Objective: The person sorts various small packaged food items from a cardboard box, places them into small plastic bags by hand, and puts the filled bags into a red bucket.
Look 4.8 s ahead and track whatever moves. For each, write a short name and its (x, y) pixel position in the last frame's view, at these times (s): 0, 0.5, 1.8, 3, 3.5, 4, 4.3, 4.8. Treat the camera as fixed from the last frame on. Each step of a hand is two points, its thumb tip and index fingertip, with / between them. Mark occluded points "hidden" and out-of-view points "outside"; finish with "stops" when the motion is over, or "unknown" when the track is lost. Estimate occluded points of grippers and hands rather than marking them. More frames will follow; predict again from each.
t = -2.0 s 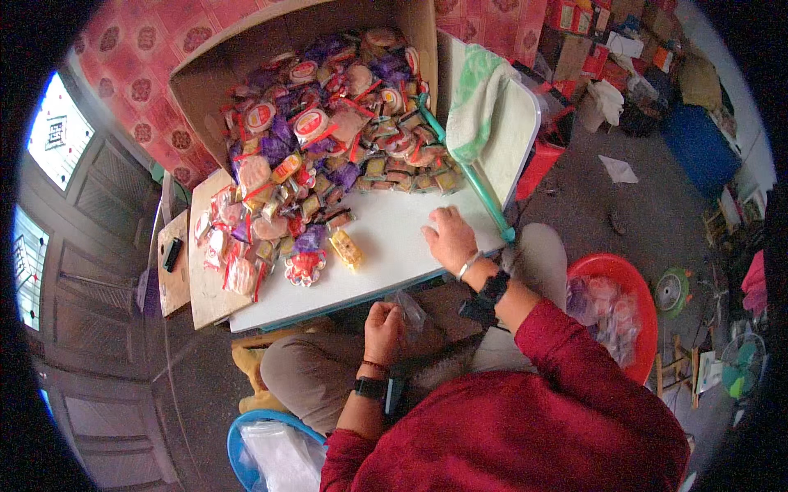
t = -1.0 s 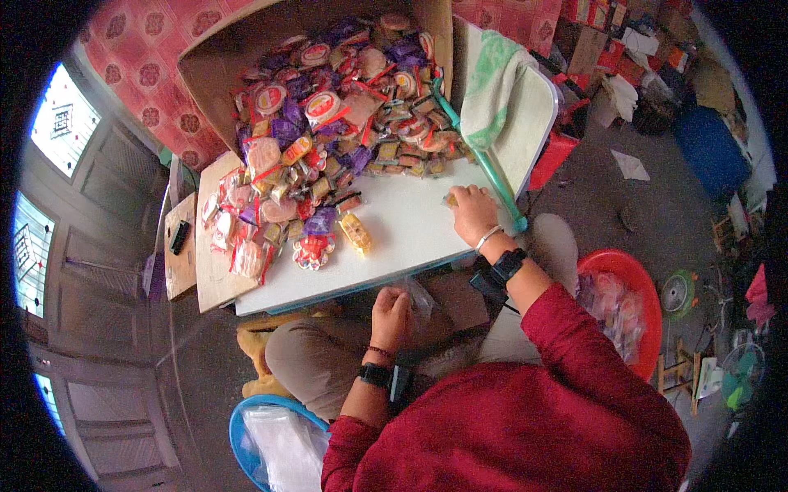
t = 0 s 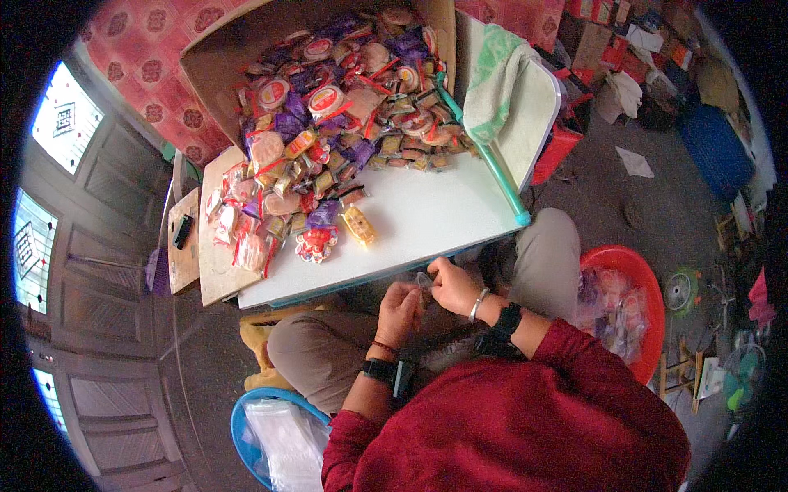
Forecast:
clear plastic bag: (422, 290) (435, 293) (437, 295) (434, 286) (428, 283) (427, 285) stops
small square yellow wrapped snack: (426, 278) hidden (455, 285) (459, 279) (451, 275) (443, 275) (441, 276) (432, 275)
left hand: (417, 293)/(417, 293) (433, 297)/(434, 300) (405, 292)/(416, 284) (413, 303)/(411, 279) (409, 303)/(407, 286) (407, 305)/(407, 291) (400, 301)/(402, 294) (392, 305)/(398, 298)
right hand: (435, 285)/(433, 270) (438, 290)/(439, 289) (456, 278)/(450, 275) (454, 270)/(447, 267) (451, 274)/(440, 266) (447, 289)/(434, 273) (444, 292)/(432, 277) (444, 274)/(428, 277)

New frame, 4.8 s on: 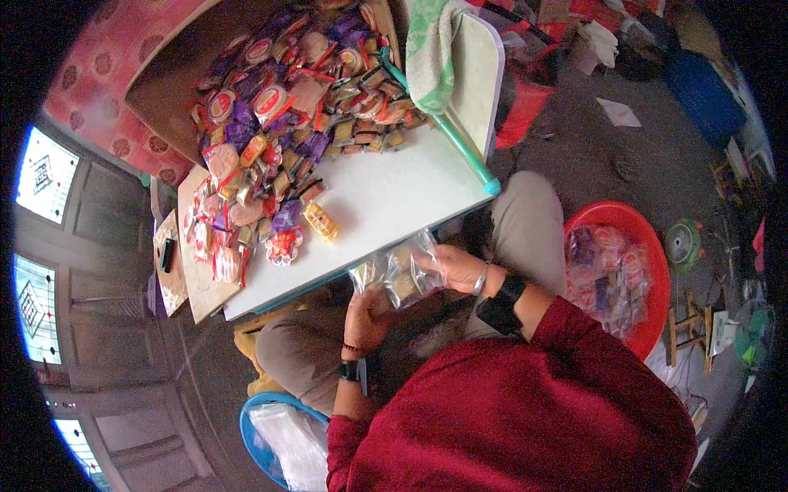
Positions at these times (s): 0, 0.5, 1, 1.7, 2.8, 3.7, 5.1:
clear plastic bag: (398, 272) (406, 267) (401, 267) (438, 233) (627, 320) hidden hidden
small square yellow wrapped snack: (403, 260) (408, 258) (402, 257) (430, 211) hidden hidden hidden
left hand: (371, 294)/(377, 286) (387, 293)/(388, 275) (377, 293)/(381, 279) (366, 285)/(381, 270) (369, 282)/(380, 268) (389, 308)/(395, 296) (279, 409)/(289, 411)
right hand: (416, 257)/(402, 261) (419, 254)/(407, 248) (421, 256)/(406, 254) (462, 223)/(444, 210) (641, 349)/(635, 345) (577, 193)/(570, 191) (437, 237)/(437, 240)

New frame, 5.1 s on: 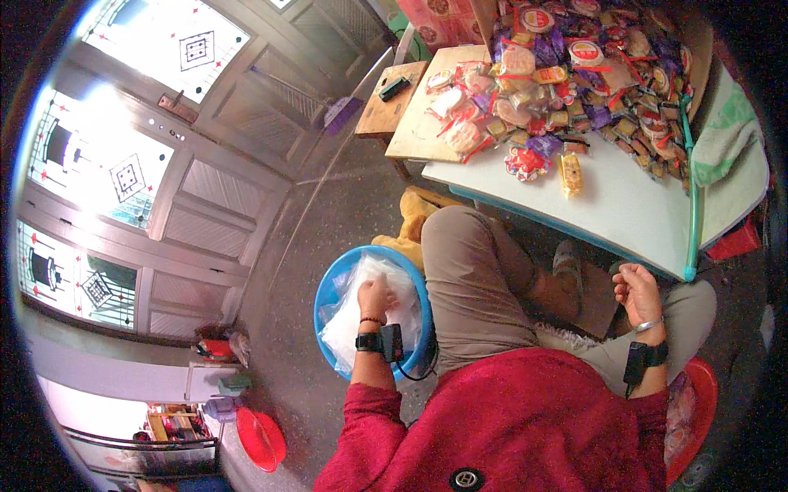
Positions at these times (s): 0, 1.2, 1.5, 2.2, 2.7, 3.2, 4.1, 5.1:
clear plastic bag: (376, 295) (515, 254) (571, 274) (582, 283) (568, 282) (569, 273) stops
teal long-handled rake tool: (694, 191) (694, 191) (694, 191) (694, 191) (694, 191) (694, 191) (687, 156) (601, 109)
left hand: (383, 276)/(388, 284) (540, 278)/(533, 281) (575, 300)/(569, 296) (570, 290)/(571, 276) (562, 262)/(567, 257) stops
right hand: (627, 266)/(624, 269) (610, 274)/(599, 278) (585, 287)/(577, 286) (585, 281)/(579, 285) (586, 279)/(585, 276) (670, 250)/(687, 246) (670, 246)/(685, 244) (624, 185)/(634, 149)

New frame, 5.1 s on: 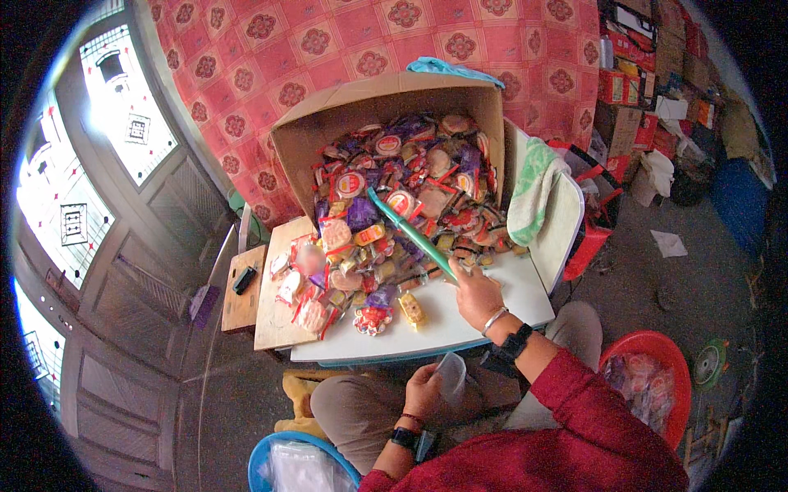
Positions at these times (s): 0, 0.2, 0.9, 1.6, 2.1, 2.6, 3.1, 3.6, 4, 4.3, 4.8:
teal long-handled rake tool: (419, 240) (436, 255) (365, 277) (433, 270) (484, 235) (507, 231) (512, 240) stops
round rice cracker in red-edged wrapper: (401, 203) (417, 216) (444, 292) (444, 292) (444, 292) (444, 292) (444, 292) (445, 298) (463, 328) (464, 370) (464, 387)
right hand: (460, 291)/(457, 259) (481, 310)/(476, 278) (425, 316)/(412, 291) (477, 325)/(473, 297) (504, 301)/(514, 288) (524, 287)/(536, 277) (495, 299)/(506, 289) (459, 306)/(464, 315) (490, 324)/(495, 327) (495, 357)/(505, 357) (491, 364)/(500, 362)

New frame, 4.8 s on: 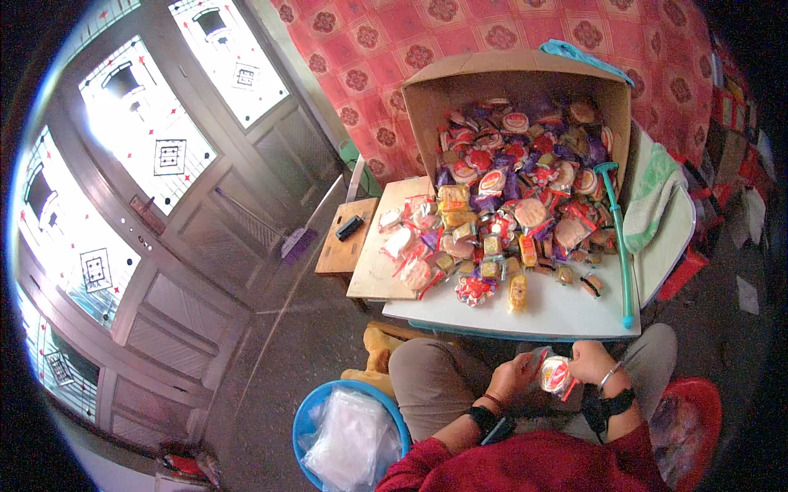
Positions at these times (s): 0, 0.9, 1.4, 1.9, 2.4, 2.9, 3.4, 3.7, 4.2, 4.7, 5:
clear plastic bag: (542, 369) (524, 366) (530, 367) (539, 371) (539, 370) (536, 373) (534, 392) (543, 382) (539, 383) stops
round rice cracker in red-edged wrapper: (557, 375) (533, 360) (535, 361) (536, 364) (536, 364) (540, 366) (543, 369) (545, 370) (536, 368) (531, 366) (527, 367)
round rice cracker in red-edged wrapper: (531, 213) (531, 213) (531, 213) (529, 212) (544, 211) (566, 361) (561, 387) (579, 382) (587, 391) (592, 382) (586, 384)
left hand: (532, 364)/(530, 357) (539, 365)/(541, 360) (527, 353)/(533, 347) (531, 356)/(537, 352) (533, 354)/(540, 350) (535, 358)/(539, 351) (546, 376)/(551, 371) (529, 361)/(531, 365) (534, 365)/(541, 366) (527, 363)/(536, 363) (522, 364)/(525, 371)
right hand: (570, 365)/(578, 365) (546, 364)/(548, 360) (549, 313)/(552, 311) (539, 235)/(527, 208) (553, 227)/(553, 213) (578, 357)/(585, 359) (560, 385)/(561, 391) (587, 386)/(583, 385) (599, 393)/(592, 389) (604, 389)/(598, 377) (596, 393)/(589, 389)

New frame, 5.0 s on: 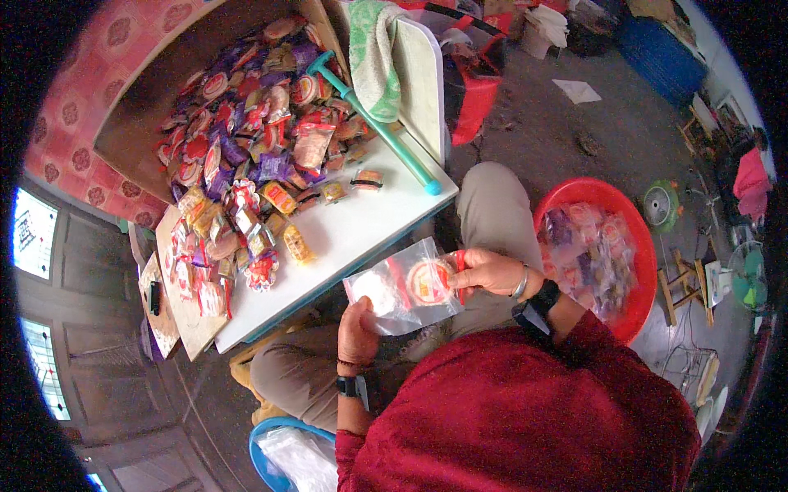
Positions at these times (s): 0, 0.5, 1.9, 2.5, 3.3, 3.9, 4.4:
clear plastic bag: (401, 289) (400, 292) (591, 240) (590, 233) hidden hidden hidden
round rice cracker in red-edged wrapper: (376, 293) (372, 295) (582, 223) (576, 218) hidden hidden hidden
round rice cracker in red-edged wrapper: (431, 280) (429, 285) (613, 247) hidden hidden hidden hidden
clear plastic bag: hidden hidden hidden hidden hidden (297, 476) (297, 458)
left hand: (360, 301)/(369, 304) (362, 302)/(372, 295) (358, 298)/(364, 288) (358, 301)/(362, 292) (368, 306)/(373, 298) (284, 397)/(286, 396) (293, 438)/(303, 443)
right hand: (450, 278)/(442, 278) (451, 282)/(445, 279) (608, 261)/(609, 258) (590, 319)/(589, 320) (571, 224)/(566, 222) (419, 231)/(418, 234) (413, 251)/(415, 253)

